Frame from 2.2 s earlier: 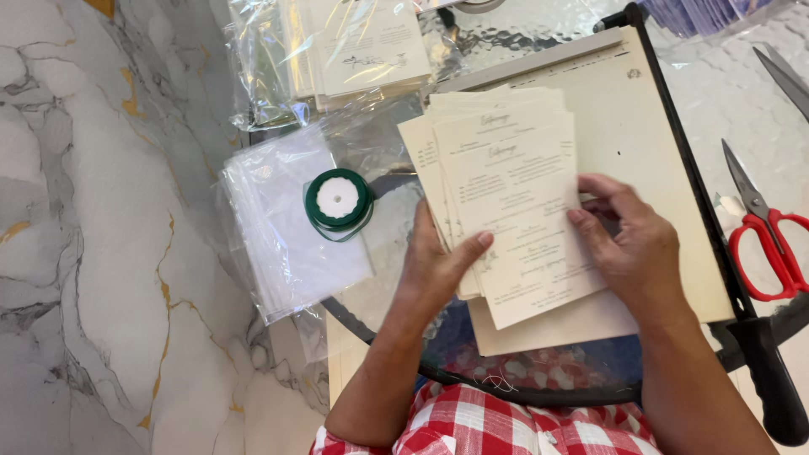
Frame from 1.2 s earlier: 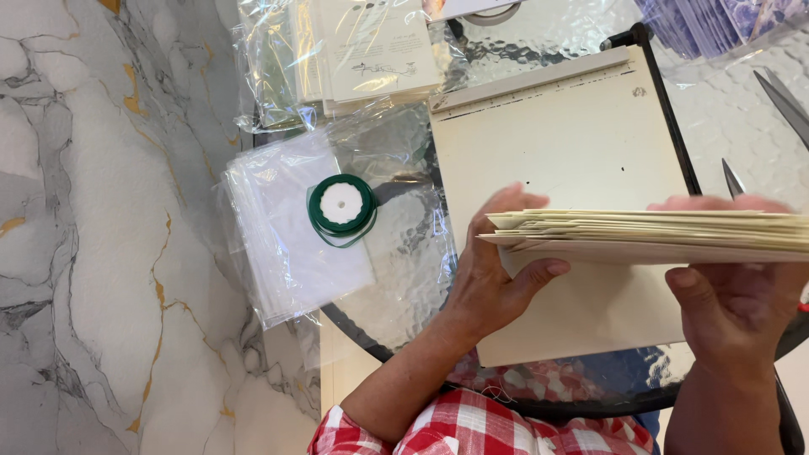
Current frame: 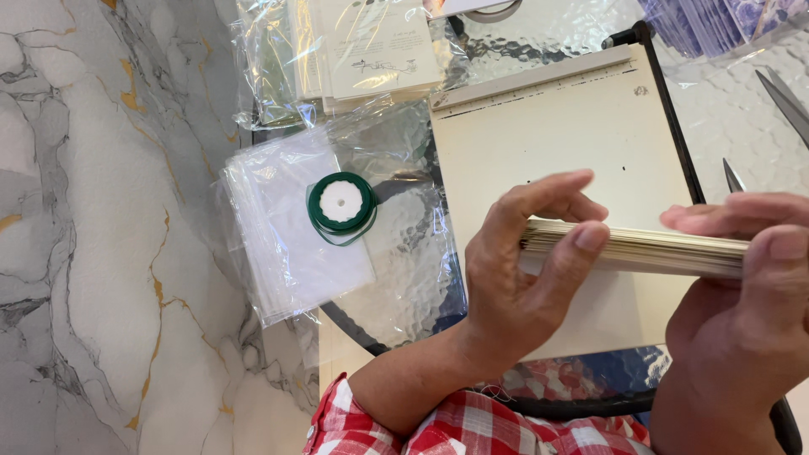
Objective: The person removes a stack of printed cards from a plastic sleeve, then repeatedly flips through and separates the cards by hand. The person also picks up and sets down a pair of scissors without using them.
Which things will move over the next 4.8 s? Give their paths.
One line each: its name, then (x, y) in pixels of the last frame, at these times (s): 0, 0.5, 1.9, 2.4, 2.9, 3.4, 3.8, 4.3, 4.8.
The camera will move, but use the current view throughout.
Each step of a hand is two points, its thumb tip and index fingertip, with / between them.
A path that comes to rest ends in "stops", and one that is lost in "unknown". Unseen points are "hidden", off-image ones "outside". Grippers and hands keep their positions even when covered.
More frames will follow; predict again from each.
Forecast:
stack of printed Entourage cards: (642, 250) (634, 255) (647, 251) (631, 211) (598, 210) (540, 302) (556, 303) (652, 209) (664, 212)
green ribbon spool: (340, 202) (340, 202) (340, 202) (340, 202) (340, 202) (340, 202) (340, 202) (333, 195) (359, 201)
left hand: (593, 227)/(582, 176) (576, 221)/(562, 152) (558, 270)/(547, 225) (554, 256)/(538, 216) (555, 248)/(540, 206) (498, 311)/(506, 262) (450, 269)/(451, 196) (354, 213)/(334, 185) (376, 209)/(353, 192)
right hand: (786, 229)/(737, 205) (749, 235)/(707, 208) (629, 270)/(632, 259) (622, 243)/(628, 215) (611, 242)/(614, 213) (667, 274)/(609, 248) (620, 286)/(609, 261) (729, 244)/(712, 198) (745, 250)/(722, 206)

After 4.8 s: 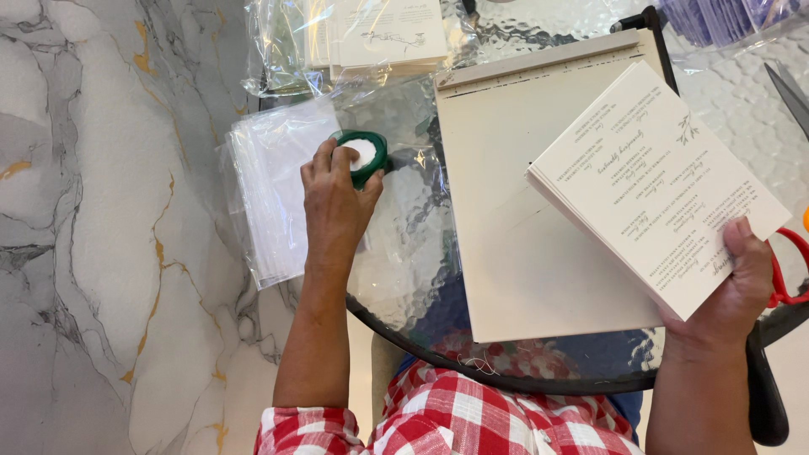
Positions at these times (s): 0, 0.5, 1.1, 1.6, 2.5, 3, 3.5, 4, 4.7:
stack of printed Entourage cards: (660, 190) (663, 191) (662, 192) (702, 185) (724, 180) (734, 212) (705, 216) (706, 221) (610, 264)
green ribbon spool: (359, 154) (402, 226) stops
clear plastic sleeve: (392, 177) (392, 177) (271, 187) (330, 121) (294, 143) (411, 128) (408, 138) (441, 141) (505, 131)
left hand: (377, 177)/(356, 158) (420, 267)/(378, 187) (331, 264)/(351, 248) (388, 214)/(429, 162) (383, 204)/(400, 152) (493, 224)/(482, 168) (439, 213)/(429, 178) (466, 192)/(449, 188) (523, 176)/(515, 186)
right hand: (735, 227)/(718, 187) (740, 226)/(719, 173) (740, 232)/(728, 186) (787, 237)/(769, 165) (803, 239)/(787, 172) outside (793, 277)/(791, 198) (805, 284)/(803, 199) (667, 310)/(680, 292)

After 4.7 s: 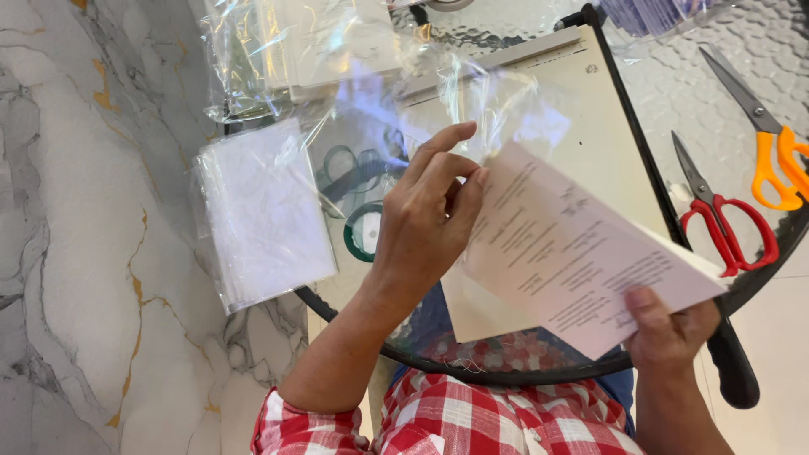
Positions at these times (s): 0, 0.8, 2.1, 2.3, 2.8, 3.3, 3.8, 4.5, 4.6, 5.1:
stack of printed Entourage cards: (582, 250) (512, 205) (275, 224) (277, 212) (269, 214) stops
clear plastic sleeve: (442, 133) (524, 192) (236, 211) (242, 206) (234, 208) stops
stack of printed Details cards: (339, 43) (339, 43) (339, 43) (339, 43) (339, 43) (339, 43) (348, 19) (454, 155) (466, 203) (483, 229)
clear plastic sleeve: (326, 48) (326, 48) (326, 48) (326, 48) (326, 48) (320, 27) (337, 18) (472, 125) (506, 176) (513, 210)
left hand: (479, 174)/(472, 184) (618, 327)/(607, 316) (251, 240)/(223, 229) (243, 256)/(232, 257) (237, 46)/(184, 26) (270, 45)/(259, 41) (304, 34)/(295, 34) (401, 18)/(403, 39) (446, 82)/(453, 97) (484, 130)/(489, 142)
right hand: (637, 289)/(647, 270) (583, 237)/(578, 202) (614, 200)/(587, 200) (592, 205)/(571, 205) (588, 211)/(570, 209) (582, 214)/(563, 213) (585, 212)/(566, 211) (767, 226)/(750, 211) (799, 232)/(799, 202) (643, 234)/(685, 185)

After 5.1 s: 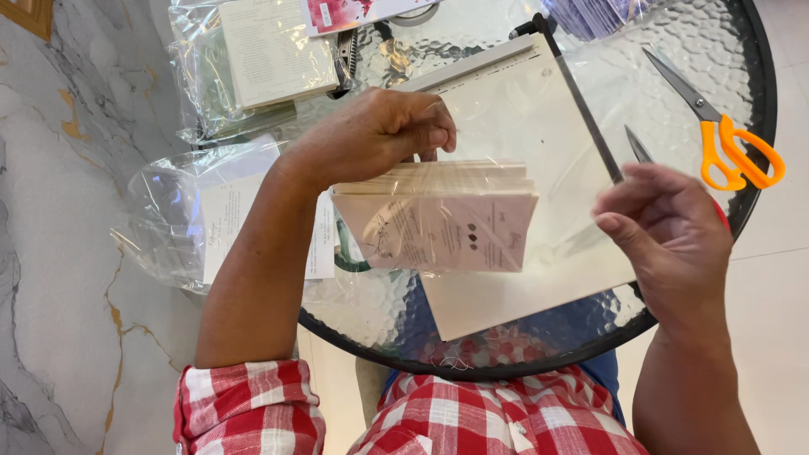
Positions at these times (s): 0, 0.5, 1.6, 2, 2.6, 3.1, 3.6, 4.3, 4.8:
stack of printed Details cards: (439, 220) (434, 211) (474, 237) (513, 220) (503, 194) (545, 225) (537, 234) stops
clear plastic sleeve: (474, 205) (487, 198) (521, 221) (531, 206) (507, 189) (252, 106) (263, 167) (231, 135) (231, 135)
left hand: (442, 133)/(448, 143) (440, 121)/(439, 131) (508, 139)/(500, 147) (491, 117)/(453, 36) (382, 155)/(388, 157) (116, 83)/(123, 91) (189, 92)/(171, 85) (371, 58)/(338, 48) (350, 58)/(347, 46)
right hand: (598, 219)/(630, 170) (622, 210)/(632, 216) (545, 241)/(540, 211) (558, 233)/(563, 210) (550, 238)/(590, 199) (611, 210)/(626, 189) (596, 204)/(600, 185) stops

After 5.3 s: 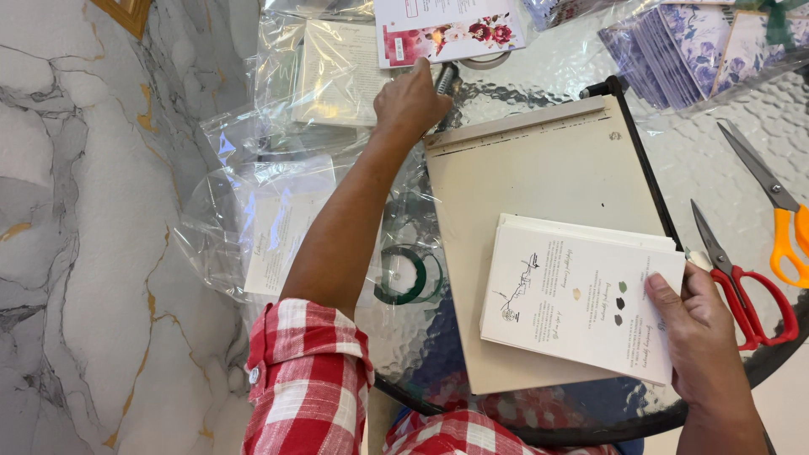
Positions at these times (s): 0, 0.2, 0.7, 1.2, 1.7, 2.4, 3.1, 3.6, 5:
stack of printed Details cards: (579, 298) (581, 297) (576, 291) (583, 257) (542, 296) (487, 232) (478, 233) (468, 243) (476, 221)
black and silver utility knife: (444, 83) (438, 87) (331, 161) (318, 186) stops
single printed Details card: hidden hidden hidden hidden hidden (493, 228) (484, 231) (522, 210) (569, 226)
left hand: (442, 104)/(426, 75) (441, 84)/(430, 77) (332, 192)/(314, 169) (436, 228)/(407, 174) (519, 297)/(508, 258) (466, 235)/(439, 212) (459, 244)/(439, 213) (458, 252)/(437, 210) (455, 253)/(424, 212)
right hand: (651, 280)/(654, 259) (653, 278)/(655, 256) (646, 268)/(641, 249) (650, 220)/(642, 184) (624, 183)/(621, 157) (572, 280)/(573, 263) (522, 286)/(549, 253) (561, 258)/(575, 256) (592, 255)/(622, 248)

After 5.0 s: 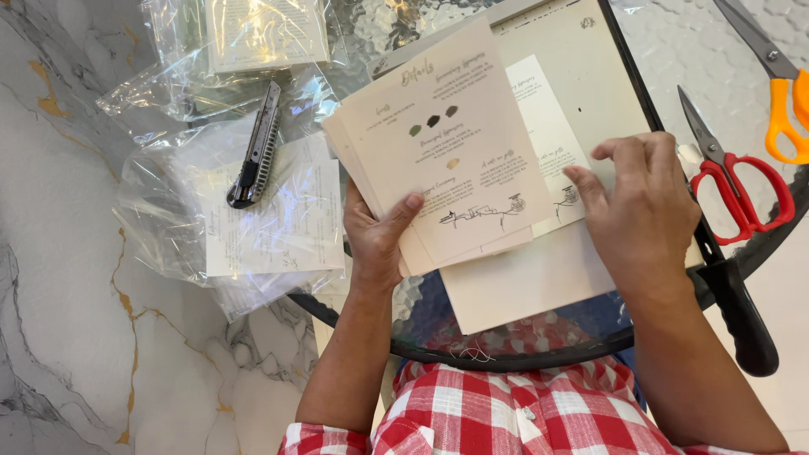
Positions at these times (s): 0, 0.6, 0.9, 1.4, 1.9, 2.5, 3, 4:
stack of printed Details cards: (436, 154) (438, 182) (433, 180) (432, 162) (376, 134) (442, 161) (464, 175) (451, 179)
single printed Details card: (544, 142) hidden hidden hidden (564, 227) stops
single printed Details card: (445, 142) (504, 131) (501, 133) (607, 88) (519, 109) (560, 141) (586, 156) (586, 156)
single printed Details card: hidden hidden hidden (445, 151) (378, 128) (452, 150) (474, 165) (646, 94)
left hand: (417, 195)/(378, 154) (430, 205)/(403, 156) (432, 205)/(402, 160) (411, 198)/(382, 156) (351, 197)/(328, 152) (415, 201)/(380, 156) (430, 210)/(402, 162) (417, 204)/(393, 163)
right hand: (572, 169)/(604, 156) (546, 177)/(568, 185) (556, 175)/(568, 168) (625, 148)/(641, 158) (579, 150)/(590, 168) (580, 152)/(614, 143) (608, 77)/(589, 49) (691, 100)/(712, 110)

